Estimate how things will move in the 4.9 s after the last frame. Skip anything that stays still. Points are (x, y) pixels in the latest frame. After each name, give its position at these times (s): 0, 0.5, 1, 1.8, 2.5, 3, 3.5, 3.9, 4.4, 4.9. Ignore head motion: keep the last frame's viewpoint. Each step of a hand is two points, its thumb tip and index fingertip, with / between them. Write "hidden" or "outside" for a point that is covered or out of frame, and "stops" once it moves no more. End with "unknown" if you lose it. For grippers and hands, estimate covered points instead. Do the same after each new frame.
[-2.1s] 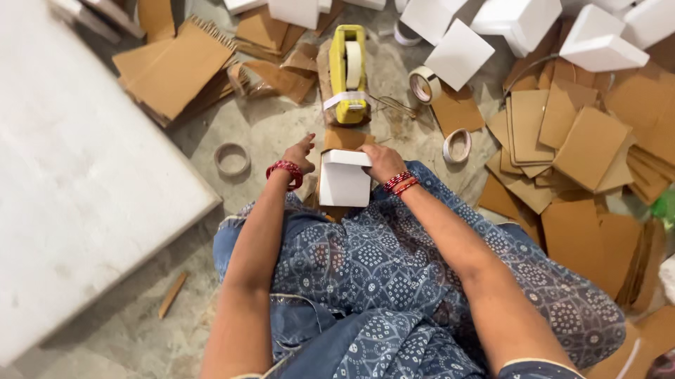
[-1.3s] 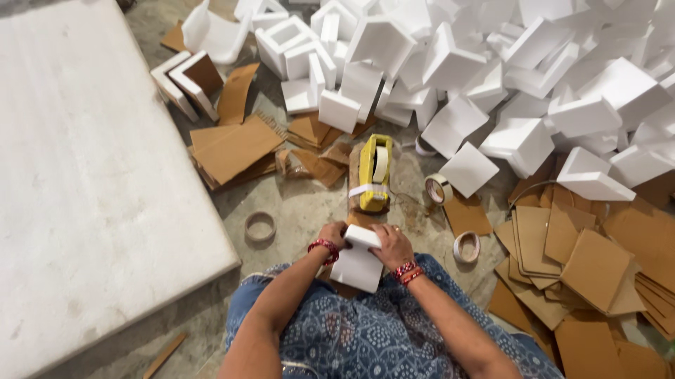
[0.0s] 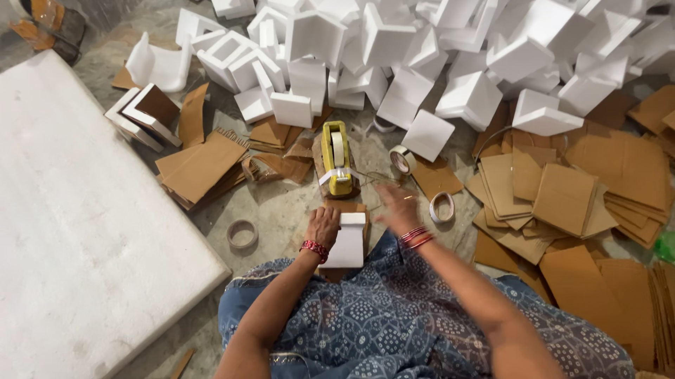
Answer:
white foam corner piece: (346, 240) (353, 237) (354, 247) (366, 249) (368, 244) (359, 245) (347, 261) (338, 260) (368, 231) (369, 225)
creased brown cardboard piece: (563, 199) (563, 199) (563, 199) (577, 193) (520, 199) (386, 222) (380, 229) (366, 246) (363, 257) (360, 253)
creased brown cardboard piece: hidden hidden hidden hidden (531, 223) (507, 219) stops
left hand: (338, 227)/(336, 215) (343, 223)/(341, 208) (340, 234)/(341, 217) (351, 231)/(352, 216) (357, 228)/(358, 215) (354, 228)/(353, 218) (349, 226)/(351, 216) (349, 227)/(354, 215) (366, 230)/(361, 223) (356, 232)/(361, 216)
right hand: (374, 220)/(379, 187) (525, 235)/(543, 224) (519, 223)/(523, 225) (535, 193)/(582, 183) (491, 212)/(513, 171) (370, 252)/(396, 202) (383, 232)/(382, 228) (369, 245)/(370, 234) (369, 240)/(377, 234) (358, 238)/(374, 223)

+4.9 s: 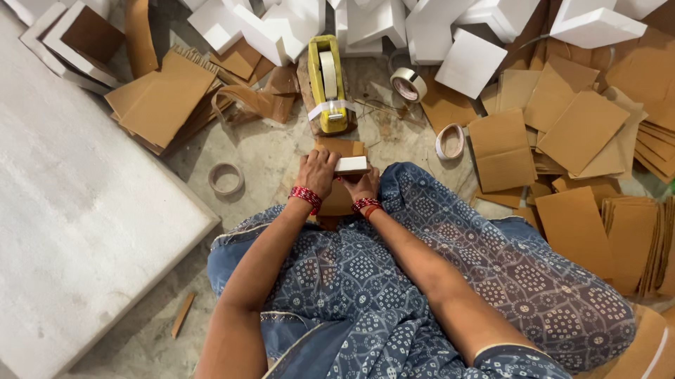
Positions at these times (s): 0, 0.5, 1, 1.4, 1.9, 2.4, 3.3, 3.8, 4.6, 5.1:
right hand: (338, 178)/(355, 162) (355, 181)/(374, 154) (363, 177)/(363, 147) (359, 166)/(349, 155) (348, 174)/(343, 151) (350, 173)/(349, 153) (357, 121)/(360, 117) (345, 117)/(351, 119) (360, 180)/(372, 176) (373, 138)/(370, 140)

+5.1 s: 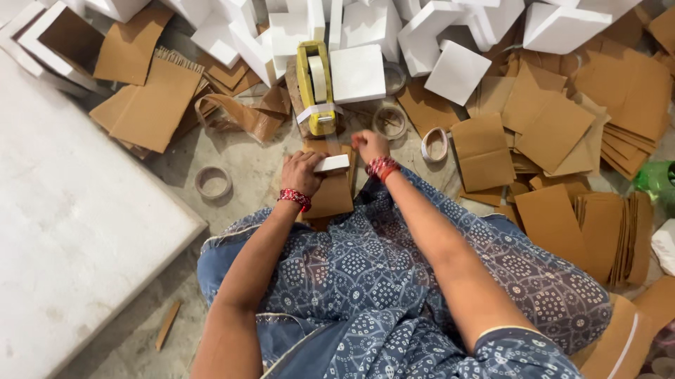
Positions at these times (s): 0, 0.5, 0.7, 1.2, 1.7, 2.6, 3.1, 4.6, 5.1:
left hand: (323, 177)/(326, 162) (320, 175)/(322, 158) (322, 172)/(322, 158) (325, 174)/(323, 159) (317, 175)/(311, 157) (329, 172)/(328, 150) (324, 178)/(329, 156) (309, 164)/(314, 145) (323, 176)/(325, 161)
right hand: (352, 139)/(349, 140) (326, 141)/(330, 145) (326, 161)/(332, 164) (345, 174)/(337, 143) (358, 173)/(351, 151) (339, 179)/(339, 181) (329, 181)/(327, 179) (340, 147)/(345, 146) (336, 178)/(332, 162)

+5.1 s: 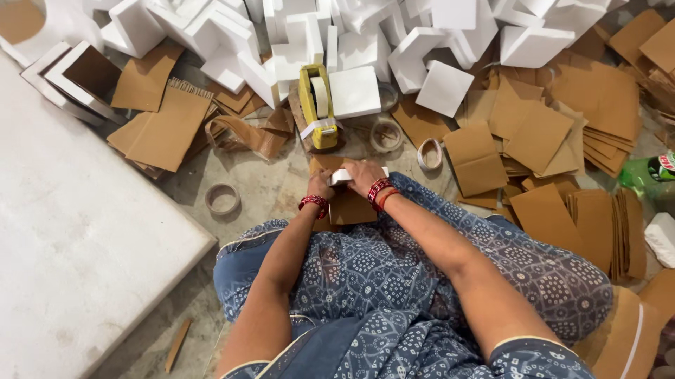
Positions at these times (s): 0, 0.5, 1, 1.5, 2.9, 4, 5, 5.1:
white foam corner piece: (346, 176) (339, 155) (332, 171) (327, 167) (330, 162) (338, 165) (339, 158) (339, 158)
creased brown cardboard piece: (351, 206) (348, 178) (335, 200) (331, 198) (331, 196) (332, 198) (338, 191) (338, 191)
left hand: (334, 184)/(335, 170) (335, 169)/(319, 151) (320, 181)/(319, 176) (322, 176)/(322, 160) (313, 172)/(319, 158) (327, 173)/(331, 157) stops
right hand: (349, 182)/(343, 167) (364, 169)/(377, 164) (373, 171)/(372, 157) (333, 166)/(328, 152) (340, 167)/(331, 152) (319, 115)/(330, 124) (352, 180)/(351, 182) (353, 185)/(358, 178)

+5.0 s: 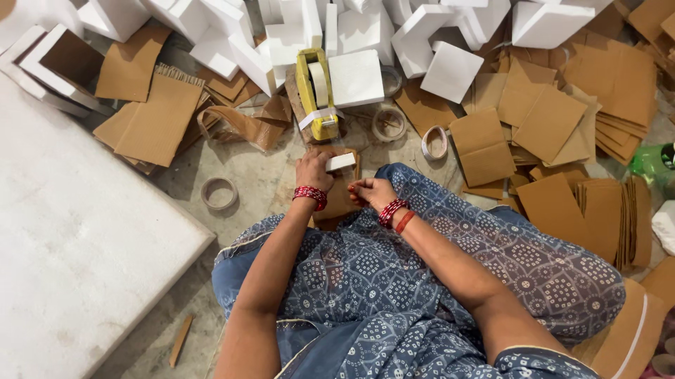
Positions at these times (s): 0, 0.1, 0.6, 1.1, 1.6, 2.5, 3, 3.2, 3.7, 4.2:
white foam corner piece: (340, 162) (340, 162) (343, 164) (340, 161) (340, 162) (357, 166) (349, 160) (358, 158) stops
creased brown cardboard piece: (337, 197) (337, 197) (344, 195) (343, 190) (343, 190) (356, 195) (361, 187) (353, 193) stops
left hand: (329, 172)/(333, 156) (328, 172)/(333, 156) (327, 174)/(335, 157) (325, 170)/(329, 157) (327, 171)/(330, 157) (341, 176)/(337, 160) stops
right hand: (352, 186)/(351, 186) (353, 189)/(358, 182) (351, 173)/(349, 164) (327, 132)/(331, 139) (338, 153)/(344, 152) (381, 138)/(373, 131) (340, 126)/(343, 129) (356, 171)/(354, 174) (349, 181)/(344, 176) (342, 179)/(346, 177)

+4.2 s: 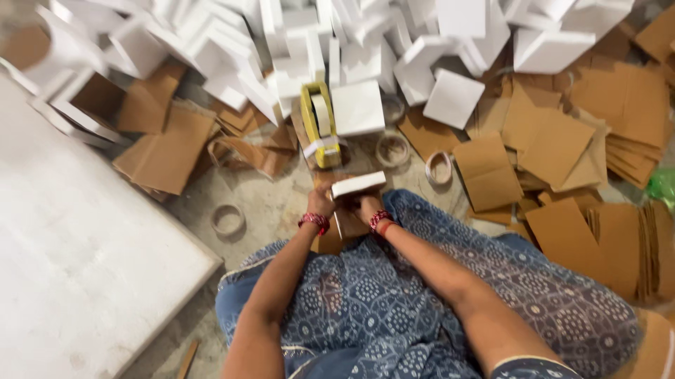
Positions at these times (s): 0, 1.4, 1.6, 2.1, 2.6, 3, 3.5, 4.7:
white foam corner piece: (358, 185) (342, 191) (343, 193) (345, 194) (353, 174) (351, 186) (354, 181) (358, 178)
creased brown cardboard piece: (352, 219) (353, 219) (355, 220) (356, 226) (350, 198) (357, 208) (361, 204) (359, 197)
right hand: (346, 203)/(350, 200) (345, 182)/(348, 181) (345, 181)/(348, 177) (351, 199)/(348, 186) (370, 211)/(373, 166) (328, 138)/(337, 134) (331, 140)/(338, 148) (341, 198)/(346, 191)

